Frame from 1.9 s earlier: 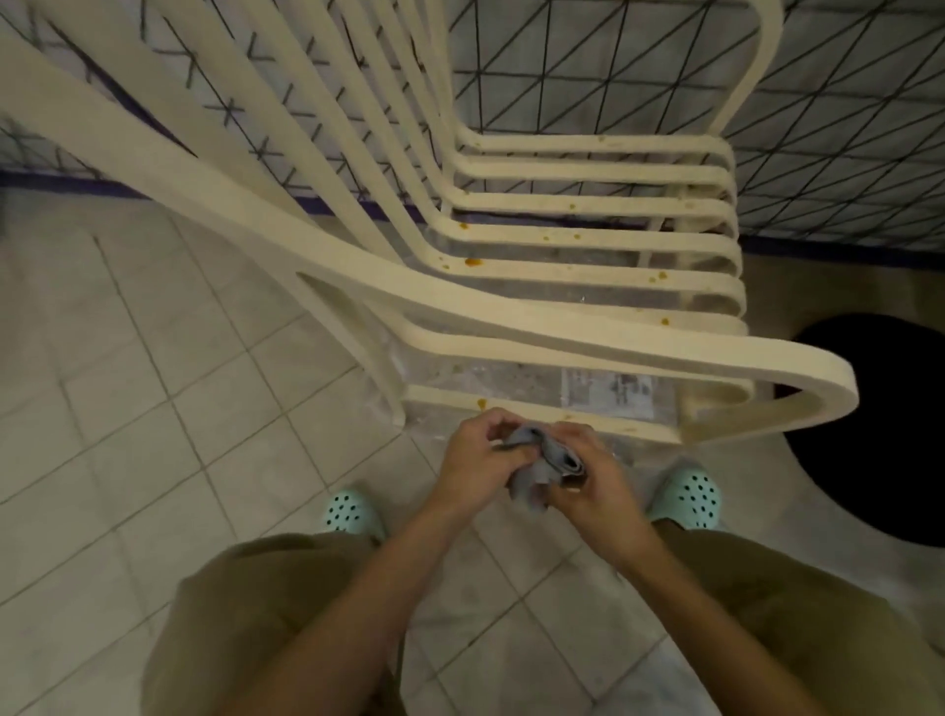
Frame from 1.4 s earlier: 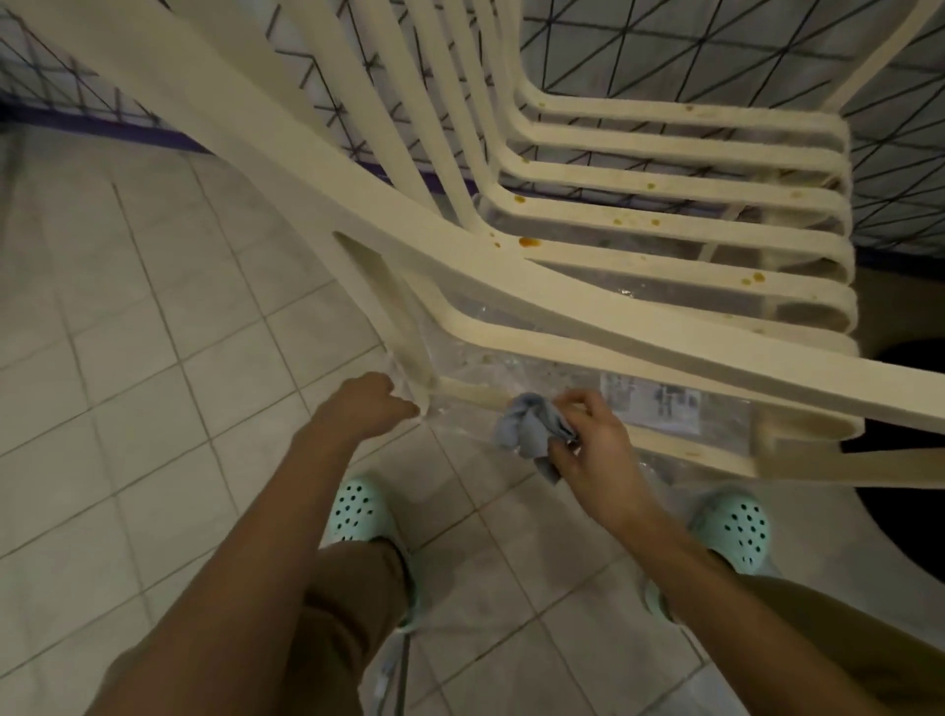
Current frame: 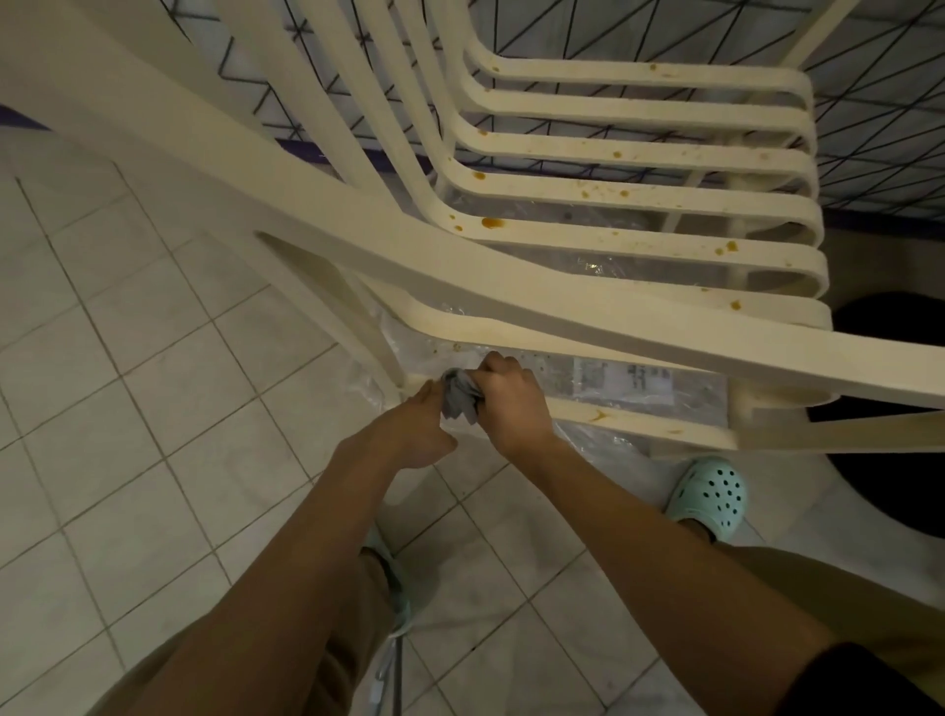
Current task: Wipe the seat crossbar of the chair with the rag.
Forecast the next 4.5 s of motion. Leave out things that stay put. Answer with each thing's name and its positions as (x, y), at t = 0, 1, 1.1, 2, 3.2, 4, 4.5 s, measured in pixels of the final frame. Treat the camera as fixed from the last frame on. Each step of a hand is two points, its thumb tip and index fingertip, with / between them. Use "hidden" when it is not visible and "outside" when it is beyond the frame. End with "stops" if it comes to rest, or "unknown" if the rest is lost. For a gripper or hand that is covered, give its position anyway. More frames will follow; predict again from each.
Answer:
crumpled grey rag: (461, 394) (527, 396) (534, 402) (567, 399) (563, 401) (651, 419) (570, 397)
left hand: (454, 439)/(444, 377) (488, 447)/(475, 381) (499, 453)/(489, 383) (497, 464)/(490, 386) stops
right hand: (487, 403)/(473, 393) (554, 412)/(551, 409) (564, 418)/(557, 410) (593, 407)/(592, 405) (587, 419)/(582, 407) (675, 437)/(665, 417) (596, 430)/(592, 410)

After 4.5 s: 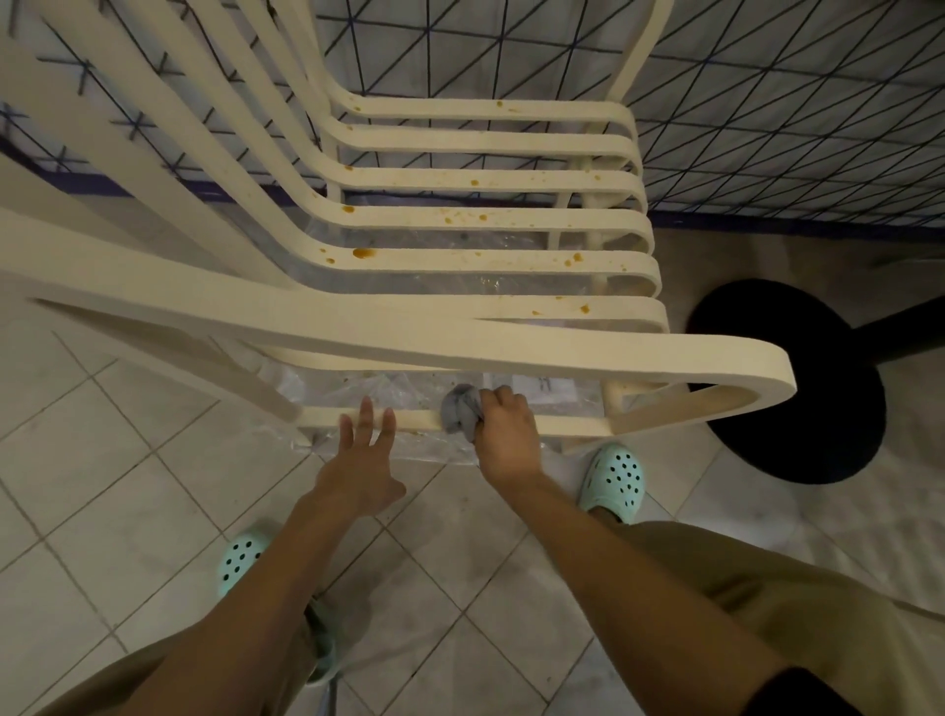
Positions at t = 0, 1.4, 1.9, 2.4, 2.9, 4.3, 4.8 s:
crumpled grey rag: (462, 409) (500, 406) (474, 408) (549, 416) (520, 409) hidden (502, 458)
right hand: (488, 436)/(484, 418) (520, 412)/(523, 405) (498, 415)/(498, 406) (573, 423)/(565, 417) (535, 414)/(541, 409) unknown

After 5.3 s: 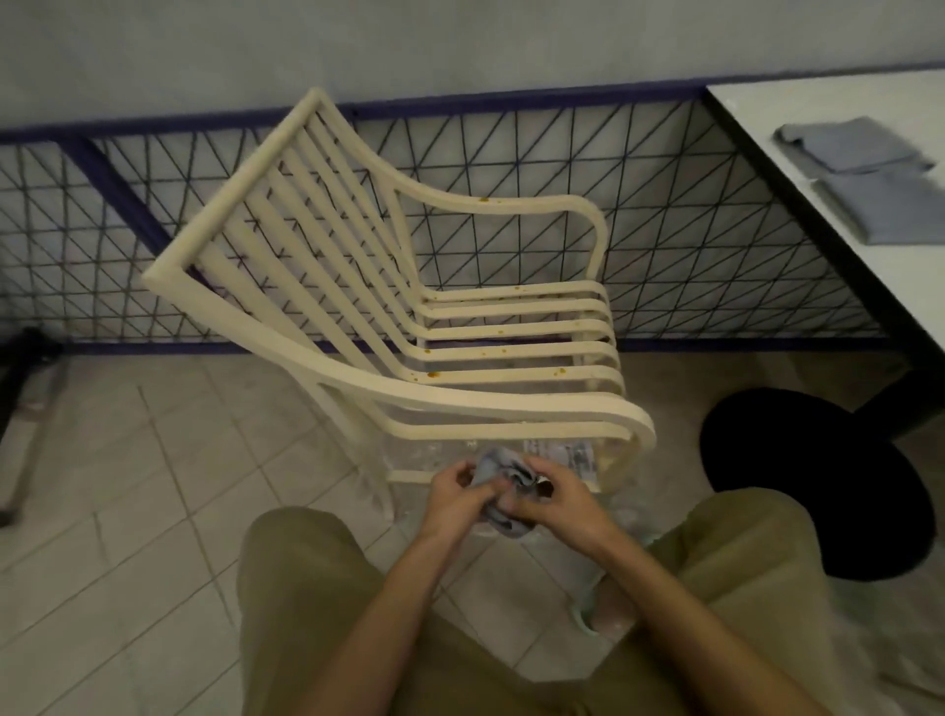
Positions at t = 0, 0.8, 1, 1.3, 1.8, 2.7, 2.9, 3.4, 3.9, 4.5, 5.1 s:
crumpled grey rag: (505, 484) (562, 380) (562, 397) (548, 405) (507, 401) (575, 402) (571, 400) (588, 400) (543, 401) (458, 392) (413, 397)
left hand: (506, 485)/(496, 477) (524, 374)/(522, 380) (540, 384)/(533, 389) (541, 398)/(537, 391) (541, 398)/(531, 395) (539, 373)/(523, 393) (522, 367)/(515, 386) (513, 367)/(511, 383) (516, 362)/(516, 375) (503, 346)/(505, 357) (494, 337)/(499, 346)
right hand: (498, 502)/(497, 466) (571, 381)/(563, 366) (575, 399)/(560, 389) (564, 401)/(559, 400) (524, 396)/(519, 398) (586, 398)/(585, 401) (580, 396)/(583, 396) (598, 395)/(604, 395) (553, 394)/(559, 394) (472, 391)/(476, 380) (424, 393)/(427, 395)

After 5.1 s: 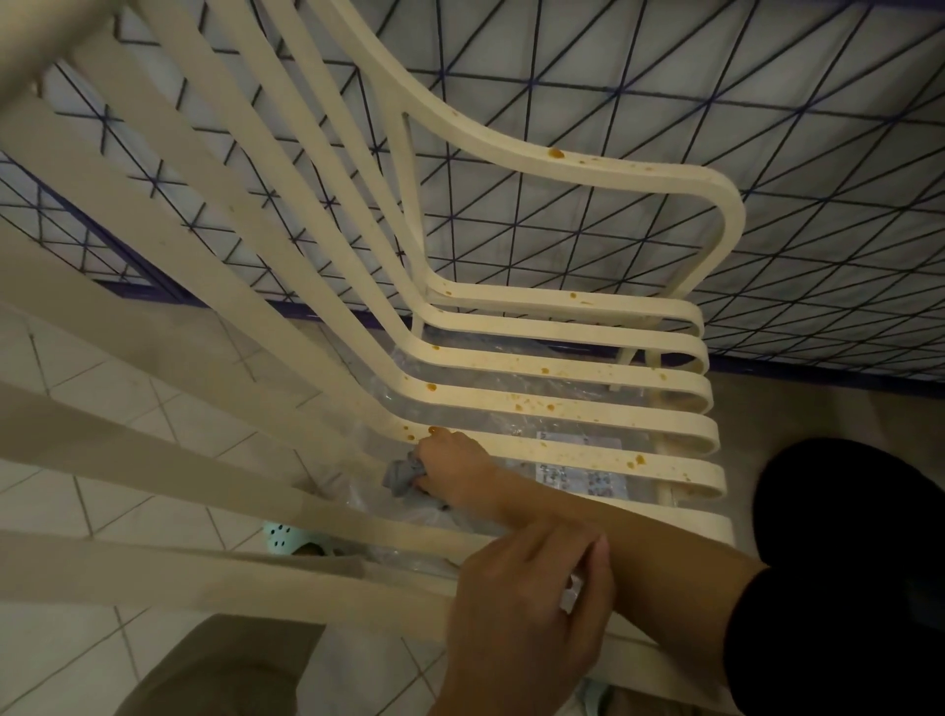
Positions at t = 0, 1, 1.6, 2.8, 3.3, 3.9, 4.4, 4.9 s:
crumpled grey rag: (405, 474) (620, 511) (657, 518) (416, 480) (615, 508) (730, 526) (719, 525) (709, 485)
left hand: (607, 537)/(609, 542) (608, 542)/(607, 557) (610, 546)/(609, 560) (601, 540)/(594, 568) (601, 550)/(596, 563) (638, 551)/(642, 567) (691, 571)/(706, 590) (680, 576)/(697, 590)
right hand: (424, 471)/(427, 469) (629, 507)/(643, 504) (667, 511)/(690, 518) (433, 476)/(431, 473) (635, 508)/(636, 508) (745, 529)/(735, 533) (744, 535)/(745, 549) (719, 486)/(712, 459)

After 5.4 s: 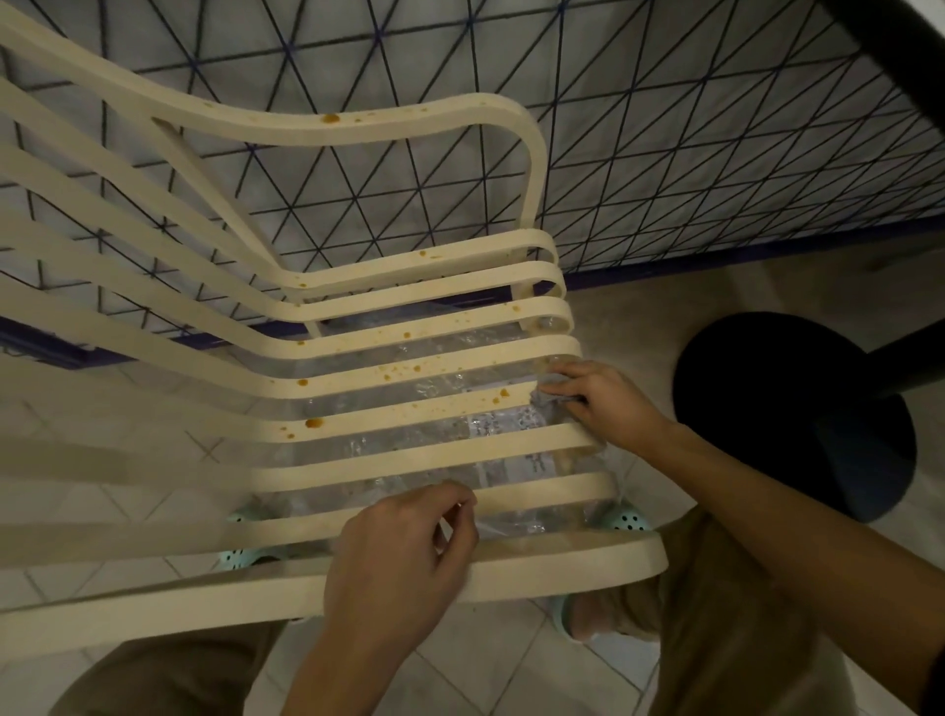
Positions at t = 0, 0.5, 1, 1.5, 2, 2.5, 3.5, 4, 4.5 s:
crumpled grey rag: (552, 399) (546, 398) (553, 393) (575, 366) (554, 395) (550, 407) (531, 403) (498, 409) (497, 412)
left hand: (470, 504)/(478, 509) (469, 503)/(479, 507) (471, 501)/(478, 506) (468, 507)/(476, 511) (510, 433)/(522, 429) (476, 420)/(477, 411) (444, 474)/(451, 478) (445, 503)/(436, 488) (451, 505)/(439, 493)
right hand: (560, 404)/(539, 388) (558, 400)/(532, 386) (560, 391)/(542, 383) (576, 340)/(564, 334) (544, 383)/(551, 362) (551, 401)/(547, 380) (536, 410)/(521, 387) (508, 418)/(487, 400) (506, 413)/(481, 392)

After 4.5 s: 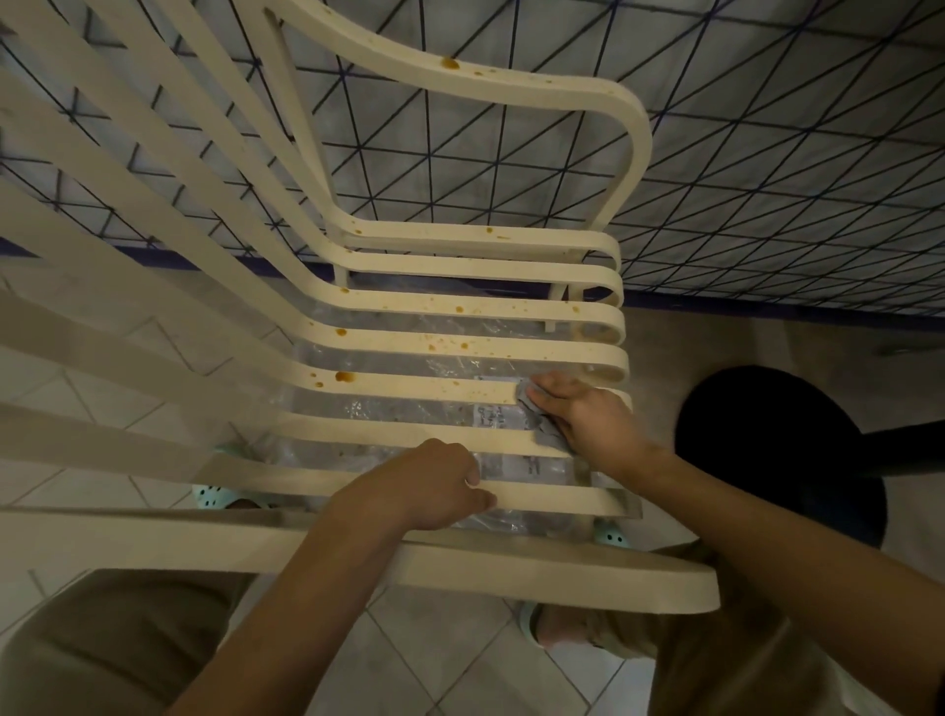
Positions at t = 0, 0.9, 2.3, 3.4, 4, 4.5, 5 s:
crumpled grey rag: (537, 407) (537, 412) (540, 416) (472, 395) (429, 396) (349, 388) (374, 386)
left hand: (497, 493)/(476, 477) (491, 490)/(473, 468) (525, 393)/(532, 373) (456, 384)/(457, 367) (412, 370)/(421, 360) (335, 381)/(337, 371) (360, 396)/(362, 371)
right hand: (547, 412)/(526, 385) (545, 407)/(532, 378) (552, 387)/(543, 396) (507, 363)/(516, 381) (509, 362)/(518, 388) (513, 371)/(516, 373) (510, 360)/(522, 396)

